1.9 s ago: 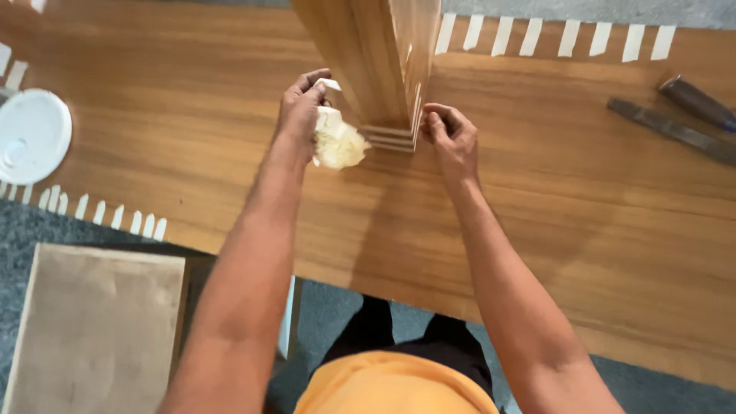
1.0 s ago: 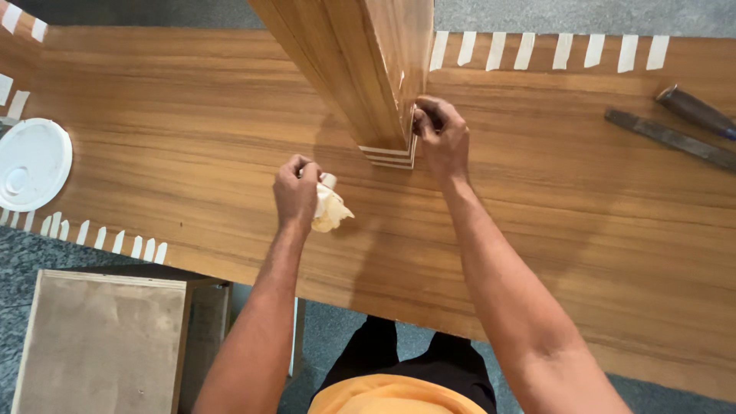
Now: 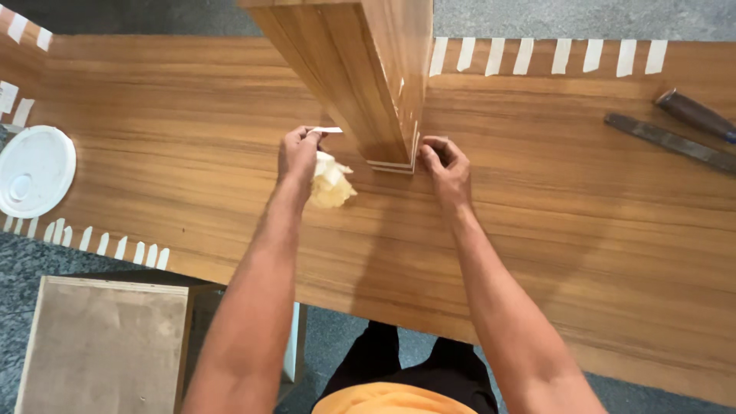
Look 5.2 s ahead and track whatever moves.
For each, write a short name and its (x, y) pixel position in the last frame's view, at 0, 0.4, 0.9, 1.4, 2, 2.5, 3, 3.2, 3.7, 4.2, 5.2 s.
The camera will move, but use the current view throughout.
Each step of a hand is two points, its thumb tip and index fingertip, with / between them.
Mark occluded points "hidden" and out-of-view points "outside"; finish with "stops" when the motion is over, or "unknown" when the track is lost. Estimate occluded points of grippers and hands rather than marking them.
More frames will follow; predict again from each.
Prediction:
crumpled wad of masking tape: (330, 183) (303, 165) (316, 224) (343, 227) (366, 233) (301, 159) (316, 234) (320, 237) (340, 255) (342, 220) (287, 289)
small dark scraper blade: (440, 155) (438, 129) (429, 129) (433, 136) (407, 231) hidden hidden hidden hidden (421, 235) (386, 145)
left hand: (317, 130)/(327, 133) (262, 145)/(252, 122) (293, 190)/(296, 190) (336, 184)/(350, 177) (371, 178)/(381, 177) (261, 118)/(272, 118) (293, 182)/(302, 184) (305, 184)/(313, 185) (355, 215)/(359, 193) (341, 178)/(345, 171) (256, 246)/(272, 246)
right hand: (426, 147)/(425, 139) (436, 135)/(446, 120) (430, 127)/(425, 125) (419, 128)/(417, 128) (393, 232)/(393, 227) (430, 136)/(426, 128) (422, 134)/(430, 129) (426, 141)/(423, 127) (417, 190)/(424, 195) (405, 237)/(406, 227) (386, 140)/(372, 121)

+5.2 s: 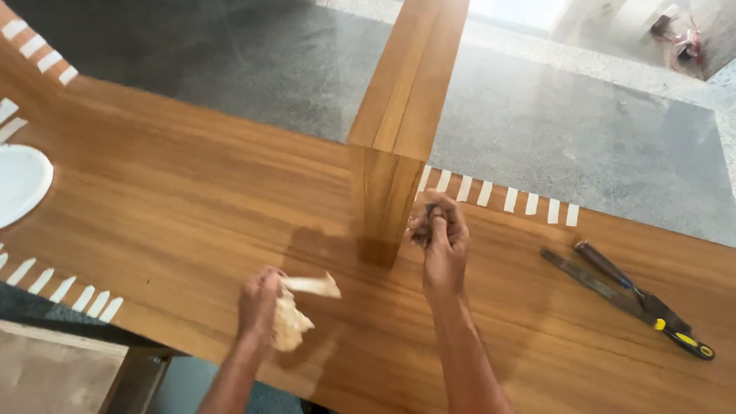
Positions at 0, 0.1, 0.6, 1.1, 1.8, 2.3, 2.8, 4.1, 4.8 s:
crumpled wad of masking tape: (289, 323) (298, 340) (325, 324) outside outside outside outside outside outside
small dark scraper blade: (431, 213) (432, 215) (412, 284) outside outside outside outside outside hidden
left hand: (273, 276)/(285, 280) (288, 289)/(300, 295) (318, 269)/(307, 274) (226, 399)/(237, 367) outside outside outside outside outside/(4, 177)
right hand: (432, 209)/(426, 195) (423, 206)/(417, 196) (397, 273)/(392, 275) outside/(277, 411) outside outside outside outside (70, 182)/(79, 184)

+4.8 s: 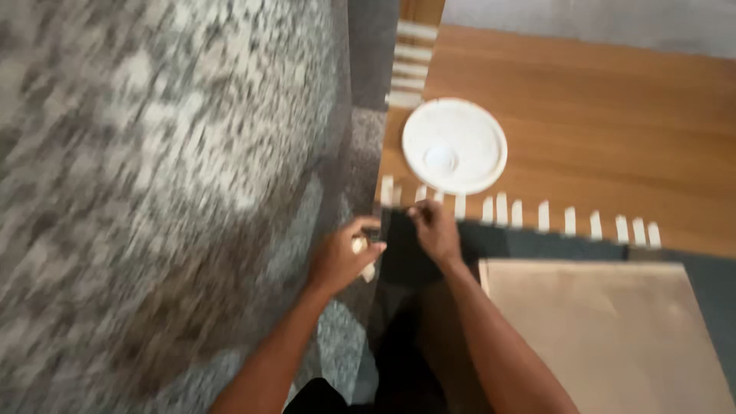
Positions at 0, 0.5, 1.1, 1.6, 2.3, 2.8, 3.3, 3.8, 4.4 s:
crumpled wad of masking tape: (363, 255) (334, 222) (338, 222) (342, 222) (366, 287) (357, 271) (347, 254) (336, 236) (369, 274)
left hand: (382, 247)/(373, 221) (346, 221)/(342, 219) (358, 211)/(362, 200) (343, 229)/(343, 221) (378, 276)/(358, 279) (366, 209)/(366, 204) (366, 243)/(359, 237) (350, 228)/(340, 223) (365, 247)/(371, 250)
right hand: (410, 210)/(414, 210) (380, 205)/(382, 205) (367, 200)/(365, 194) (379, 205)/(383, 206) (368, 202)/(372, 202) (390, 209)/(394, 212) (379, 212)/(384, 212) (370, 219)/(373, 219) (366, 226)/(367, 220)

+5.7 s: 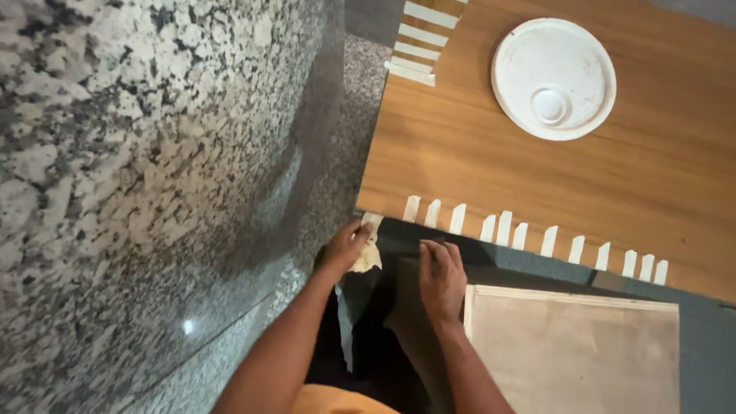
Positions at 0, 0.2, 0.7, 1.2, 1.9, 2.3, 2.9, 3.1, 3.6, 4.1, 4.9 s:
crumpled wad of masking tape: (367, 254) (384, 245) (379, 248) (372, 308) (391, 277) (391, 256) (358, 289) (359, 285) (365, 288) (360, 305) (379, 272)
small dark scraper blade: hidden hidden (429, 217) (442, 217) hidden hidden (397, 241) (398, 240) hidden hidden (406, 269)
left hand: (368, 230)/(368, 232) (373, 219)/(373, 221) (369, 219)/(371, 223) (372, 286)/(383, 279) (404, 240)/(409, 248) (385, 225)/(380, 228) (358, 254)/(364, 262) (360, 257)/(366, 264) (383, 247)/(380, 248) (393, 257)/(388, 268) (376, 237)/(374, 241)
right hand: (422, 250)/(425, 246) (426, 247)/(426, 240) (419, 211)/(421, 207) (431, 213)/(434, 203) (406, 264)/(406, 259) (421, 260)/(424, 255) (402, 242)/(397, 242) (403, 241)/(397, 242) (401, 266)/(394, 269) (411, 312)/(407, 313) (408, 271)/(399, 273)

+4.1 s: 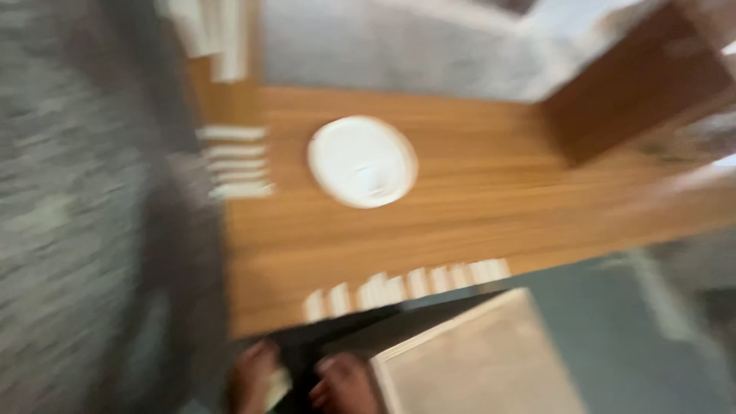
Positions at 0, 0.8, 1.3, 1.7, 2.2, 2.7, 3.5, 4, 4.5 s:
crumpled wad of masking tape: (277, 385) (283, 342) (269, 355) (269, 352) (269, 351) (272, 352) (269, 344) (266, 341) (262, 342)
small dark scraper blade: hidden (309, 327) (289, 315) (292, 310) (291, 311) (293, 309) (291, 303) (286, 297) (284, 300)
left hand: (294, 322)/(294, 336) (269, 310)/(269, 315) (277, 313)/(279, 318) (278, 311)/(282, 311) (277, 312)/(281, 311) (276, 308)/(279, 309) (273, 302)/(275, 304) stops
right hand: (324, 364)/(322, 368) (310, 328)/(304, 334) (283, 316)/(281, 321) (284, 311)/(284, 315) (282, 311)/(282, 314) (283, 305)/(283, 313) (281, 303)/(283, 307) (277, 297)/(280, 300) (276, 299)/(277, 303)

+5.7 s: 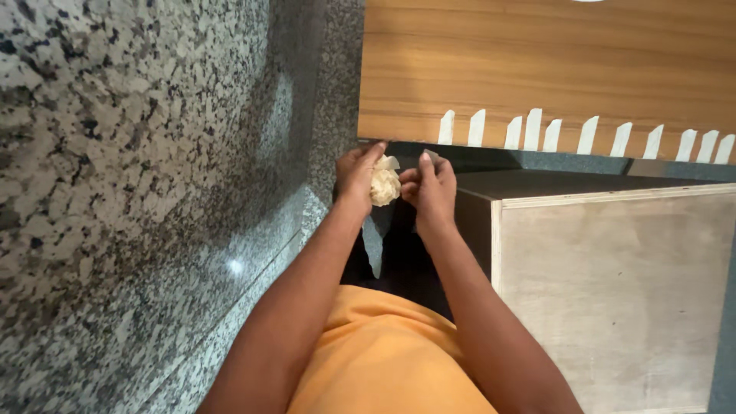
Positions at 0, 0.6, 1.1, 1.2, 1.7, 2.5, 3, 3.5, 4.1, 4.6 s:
crumpled wad of masking tape: (384, 181) (380, 175) (381, 178) (381, 190) (370, 171) (348, 133) (434, 278) (422, 286) (412, 293) (407, 319)
small dark scraper blade: (430, 156) (442, 191) (450, 186) (449, 184) (448, 129) hidden hidden hidden (671, 337) (660, 328)
plywood box cabinet: (607, 301) (607, 301) (607, 301) (607, 301) (607, 301) (607, 301) (607, 324) (576, 291) (543, 336) (524, 293)
left hand: (384, 145)/(387, 150) (368, 139)/(369, 141) (367, 151)/(369, 139) (374, 151)/(384, 157) (408, 143)/(403, 144) (408, 135)/(408, 131) (458, 248)/(446, 223) (471, 219)/(468, 208) (434, 259)/(428, 246) (427, 271)/(405, 267)
right hand: (427, 155)/(422, 159) (438, 190)/(434, 196) (447, 188)/(442, 194) (446, 186)/(442, 191) (437, 123)/(443, 120) (486, 194)/(494, 194) (596, 285)/(601, 277) (671, 318)/(672, 317) (665, 340)/(676, 344) (657, 328)/(663, 337)

